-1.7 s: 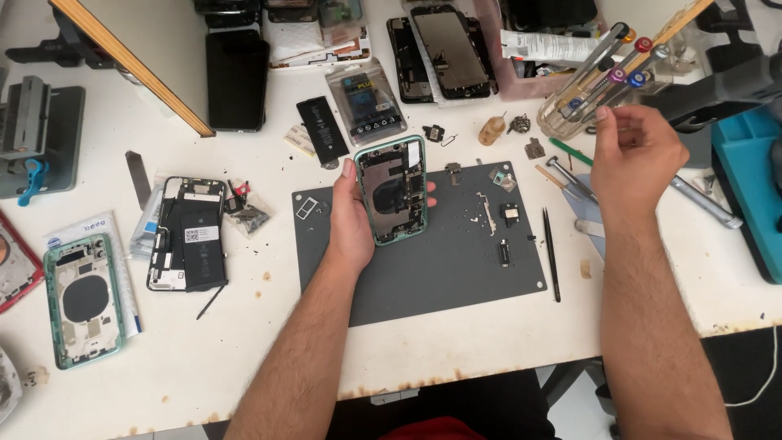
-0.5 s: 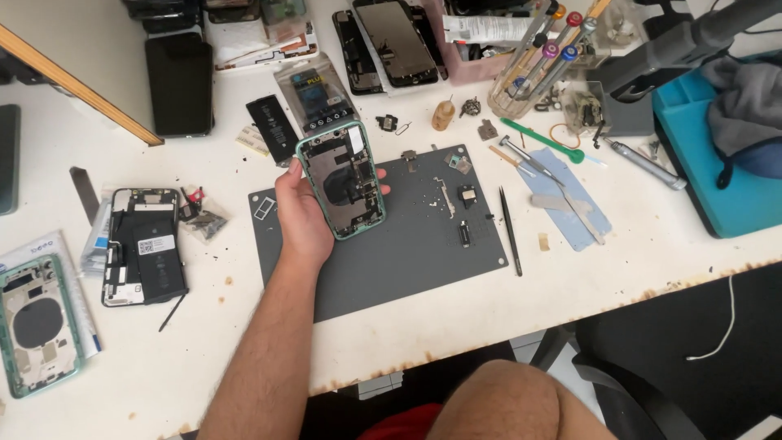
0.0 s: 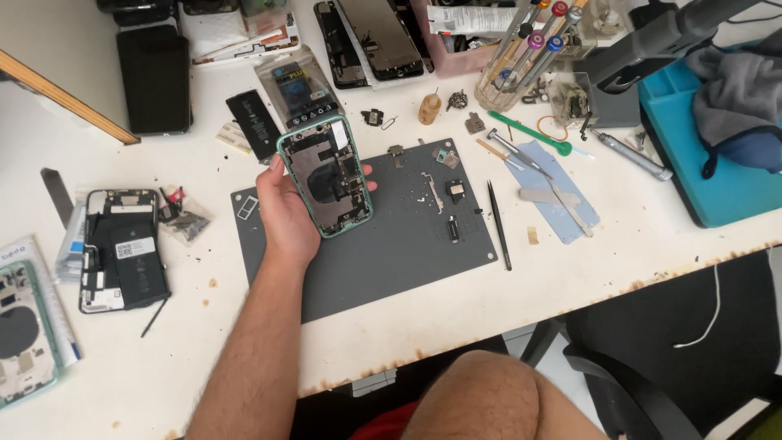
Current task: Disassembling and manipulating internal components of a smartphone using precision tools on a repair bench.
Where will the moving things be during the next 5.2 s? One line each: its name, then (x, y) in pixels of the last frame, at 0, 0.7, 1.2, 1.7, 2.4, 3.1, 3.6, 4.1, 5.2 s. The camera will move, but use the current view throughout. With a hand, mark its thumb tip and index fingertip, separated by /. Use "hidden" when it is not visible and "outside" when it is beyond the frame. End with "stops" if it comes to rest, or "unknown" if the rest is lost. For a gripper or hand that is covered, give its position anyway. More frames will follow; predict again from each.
opened green phone with logic board: (325, 176) (334, 174) (332, 179) (333, 176) (327, 170) (338, 163) (336, 169) (337, 168) (346, 179)
silver tweezers: (565, 203) (565, 203) (565, 203) (565, 203) (560, 190) (556, 179) (570, 178) (541, 221) (404, 254)
left hand: (281, 152)/(338, 132) (289, 148)/(346, 138) (294, 154)/(350, 145) (296, 151)/(347, 145) (286, 147)/(336, 136) (303, 152)/(347, 137) (299, 155)/(348, 139) (295, 151)/(350, 139) (303, 153)/(366, 152)
right hand: (156, 179)/(172, 178) (315, 335)/(297, 328) (384, 216)/(363, 210) (365, 235)/(347, 239) (457, 166)/(448, 159) (550, 193)/(559, 192) (578, 199)/(577, 200) (495, 208)/(488, 177) (379, 252)/(371, 246)

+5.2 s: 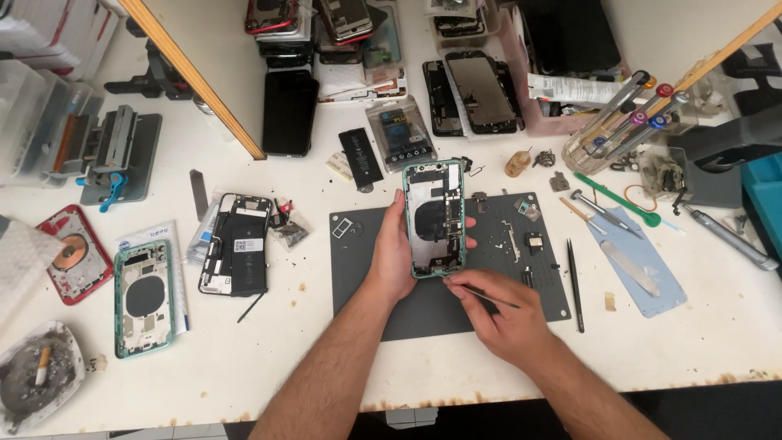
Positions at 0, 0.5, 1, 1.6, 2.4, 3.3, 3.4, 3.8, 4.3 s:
silver tweezers: (484, 295) (472, 296) (457, 299) (453, 298) (466, 294) stops
right hand: (455, 288)/(449, 281) (451, 291)/(447, 288) (447, 302)/(441, 292) (447, 298)/(434, 292) (449, 290)/(440, 281) (447, 294)/(432, 289) stops

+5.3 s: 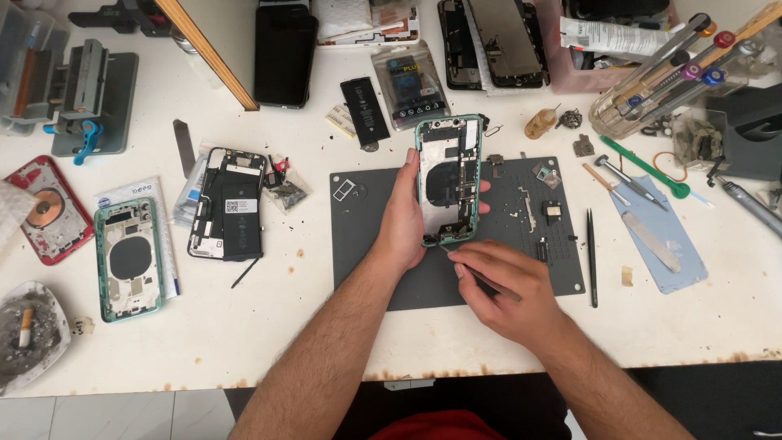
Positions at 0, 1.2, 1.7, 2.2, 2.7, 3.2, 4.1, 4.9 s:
silver tweezers: (481, 275) (478, 272) (479, 271) (485, 263) (482, 271) (482, 277) (505, 250) (507, 248)
left hand: (422, 150)/(471, 161) (424, 147)/(442, 153) (419, 148)/(461, 157) (415, 148)/(470, 162) (411, 151)/(468, 159) (412, 151)/(472, 161) (412, 148)/(470, 158) (418, 151)/(463, 155)
right hand: (458, 260)/(446, 259) (456, 261)/(443, 257) (456, 262)/(445, 253) (461, 258)/(448, 248) (455, 262)/(446, 250) (454, 265)/(446, 256) (474, 244)/(464, 242) (475, 242)/(468, 240)

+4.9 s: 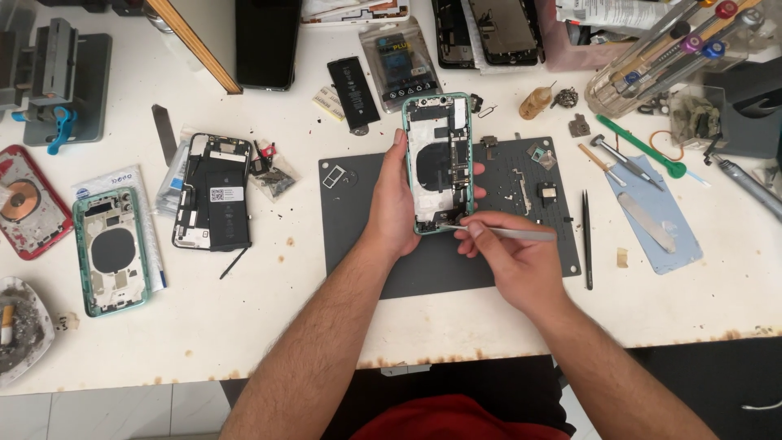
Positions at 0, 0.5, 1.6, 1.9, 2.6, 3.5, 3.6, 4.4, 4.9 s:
opened green phone with logic board: (439, 163) (436, 163) (457, 164) (454, 163) (460, 165) stops
silver tweezers: (501, 232) (499, 241) (500, 254) (530, 244) (526, 257) (509, 272) (505, 278) (493, 289) (522, 244)
left hand: (408, 133)/(455, 137) (412, 136)/(454, 137) (453, 231)/(476, 155) (452, 225)/(472, 149) (449, 227)/(480, 149) (453, 233)/(481, 148) (454, 232)/(480, 150) (455, 219)/(478, 158) (458, 205)/(478, 152)
right hand: (469, 227)/(461, 225) (468, 238)/(459, 229) (480, 239)/(461, 228) (505, 224)/(484, 212) (501, 236)/(501, 223) (476, 255)/(470, 253) (475, 257)/(464, 257) (478, 264)/(456, 263) (497, 239)/(487, 233)

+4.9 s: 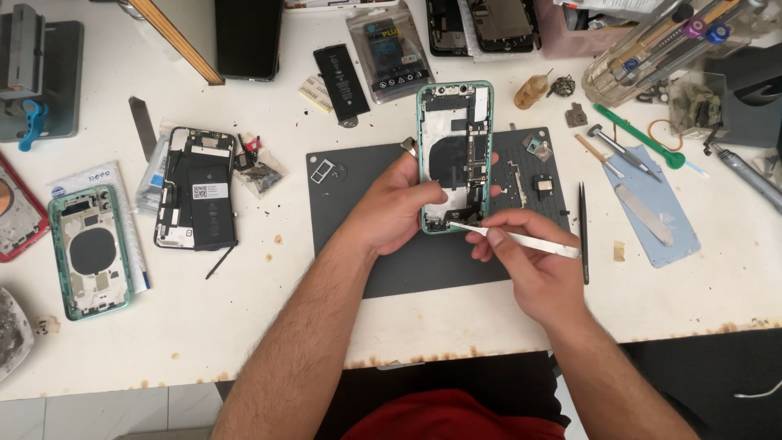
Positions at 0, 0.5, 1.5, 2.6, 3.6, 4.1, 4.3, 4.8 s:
opened green phone with logic board: (455, 158) (457, 160) (456, 161) (451, 158) (439, 160) (456, 162) (464, 164) (463, 161)
silver tweezers: (517, 240) (514, 241) (511, 241) (473, 251) (483, 262) (491, 254) (495, 251) (494, 248)
left hand: (451, 200)/(471, 145) (451, 201)/(473, 148) (450, 199)/(471, 149) (443, 196)/(457, 145) (428, 190)/(445, 171) (451, 212)/(468, 141) (452, 211)/(471, 142) (445, 206)/(467, 135)
right hand: (491, 235)/(481, 228) (480, 236)/(474, 231) (481, 238)/(473, 234) (448, 235)/(444, 222) (440, 233)/(442, 227) (447, 240)/(447, 230) (453, 239)/(456, 237) (453, 238)/(454, 235)

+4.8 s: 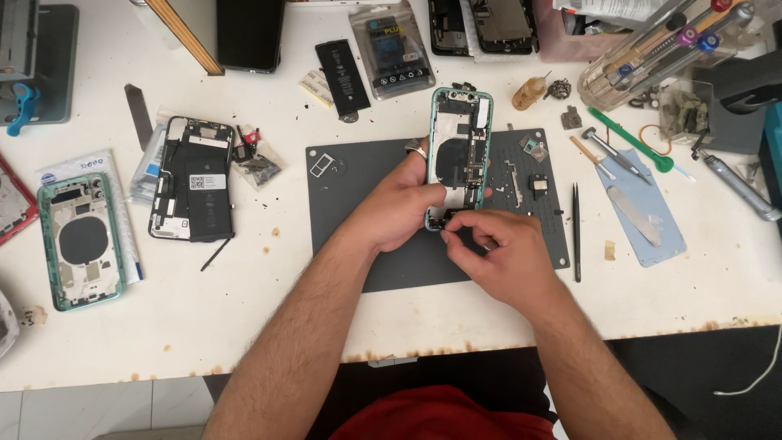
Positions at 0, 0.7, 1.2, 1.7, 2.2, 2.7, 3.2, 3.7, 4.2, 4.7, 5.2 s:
opened green phone with logic board: (459, 159) (422, 159) (416, 191) (404, 192) (393, 221) stops
empty green phone housing: (82, 242) (82, 242) (82, 242) (82, 242) (82, 242) (81, 246) (88, 244) (48, 268) (204, 214) (356, 190) (371, 198)
tiny black phone component: (442, 225) (483, 226) (478, 235) (477, 241) (477, 241) (477, 241) (477, 241) (477, 241) hidden hidden hidden
left hand: (441, 203)/(464, 133) (408, 132)/(407, 135) (401, 156)/(400, 180) (445, 215)/(374, 185) (294, 222)/(263, 211) (62, 258)/(32, 266) (45, 270)/(57, 275) outside/(7, 289) (143, 235)/(142, 190) (310, 191)/(330, 170) (316, 198)/(343, 192)
right hand: (449, 235)/(450, 231) (493, 239)/(489, 229) (493, 245)/(486, 237) (532, 224)/(535, 212) (549, 205)/(553, 198) (512, 205)/(516, 196) (507, 206)/(511, 201) (494, 216)/(494, 213) (379, 292)/(376, 252) (392, 237)/(386, 231) (413, 234)/(411, 229)

